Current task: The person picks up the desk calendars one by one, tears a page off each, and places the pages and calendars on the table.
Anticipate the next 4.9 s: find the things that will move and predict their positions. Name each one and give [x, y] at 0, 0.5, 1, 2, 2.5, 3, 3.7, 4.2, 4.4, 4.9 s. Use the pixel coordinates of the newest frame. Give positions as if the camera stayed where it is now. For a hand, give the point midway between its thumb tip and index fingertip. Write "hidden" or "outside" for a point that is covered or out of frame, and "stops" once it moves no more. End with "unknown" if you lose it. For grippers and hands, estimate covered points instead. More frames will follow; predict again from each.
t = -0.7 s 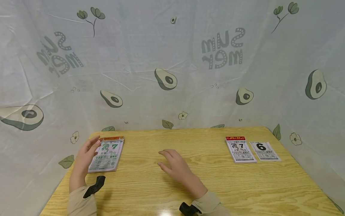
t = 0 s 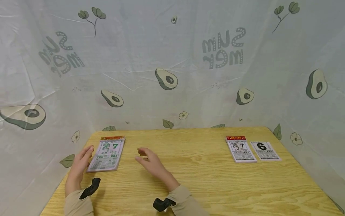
tear-off calendar with red and gold header: [107, 154] [107, 154] [107, 154] [108, 155] [108, 154] [109, 152] [113, 147] [118, 141] [120, 139] [127, 137]
left hand: [95, 146] [95, 147] [91, 148] [93, 153] [95, 156] [96, 154] [100, 150] [105, 145] [107, 143] [115, 141]
right hand: [140, 153] [133, 153] [131, 154] [134, 156] [134, 156] [134, 155] [139, 150] [144, 145] [144, 144] [148, 142]

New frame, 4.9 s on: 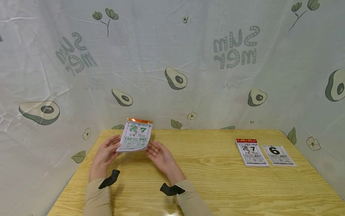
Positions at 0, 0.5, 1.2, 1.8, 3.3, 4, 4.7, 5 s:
tear-off calendar with red and gold header: [136, 136] [143, 133] [152, 132] [161, 134] [167, 143] [171, 143] [177, 144] [178, 144]
left hand: [124, 139] [132, 138] [140, 136] [148, 136] [158, 137] [161, 136] [168, 138] [169, 138]
right hand: [156, 142] [160, 140] [168, 140] [178, 141] [185, 148] [191, 141] [177, 154] [172, 162]

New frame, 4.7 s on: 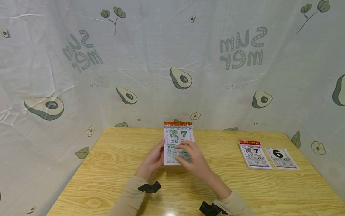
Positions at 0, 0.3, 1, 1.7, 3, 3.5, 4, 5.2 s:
tear-off calendar with red and gold header: [180, 143] [181, 144] [182, 144] [182, 145] [183, 147] [184, 149] [185, 151] [191, 158]
calendar page with green 7: hidden hidden hidden hidden [183, 143] [184, 142] [185, 141] [196, 135]
left hand: [171, 137] [172, 138] [173, 138] [173, 138] [174, 140] [176, 140] [177, 143] [182, 145]
right hand: [180, 153] [175, 162] [175, 163] [176, 163] [182, 157] [188, 149] [194, 143] [208, 128]

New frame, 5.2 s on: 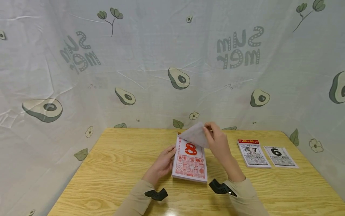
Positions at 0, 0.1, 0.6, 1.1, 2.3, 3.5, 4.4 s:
calendar page with green 7: [195, 135] [196, 134] [197, 131] [198, 127] [202, 129] stops
right hand: [207, 128] [206, 125] [204, 116] [203, 110] [210, 114] [213, 116] [214, 117]

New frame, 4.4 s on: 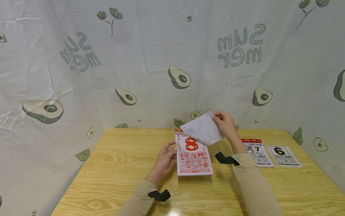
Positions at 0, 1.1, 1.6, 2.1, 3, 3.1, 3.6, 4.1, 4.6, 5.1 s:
tear-off calendar with red and gold header: [193, 153] [189, 150] [189, 150] [189, 150] [189, 150] [189, 150] [185, 147] stops
calendar page with green 7: [203, 129] [210, 122] [211, 122] [213, 122] [214, 122] [214, 122] [221, 121] [222, 123] [229, 124] [227, 130]
left hand: [180, 144] [176, 143] [176, 142] [176, 143] [176, 142] [176, 142] [172, 140] stops
right hand: [216, 116] [228, 113] [230, 113] [232, 113] [234, 113] [234, 113] [240, 112] [241, 113] [245, 115] [240, 125]

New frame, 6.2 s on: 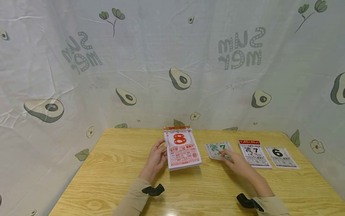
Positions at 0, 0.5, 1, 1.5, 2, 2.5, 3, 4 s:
tear-off calendar with red and gold header: [182, 148] [183, 150] [186, 150] [188, 147] [191, 149] [192, 151] [194, 152] [196, 154]
left hand: [170, 141] [171, 143] [174, 142] [177, 139] [180, 140] [183, 142] [184, 141] [181, 142]
right hand: [224, 159] [222, 166] stops

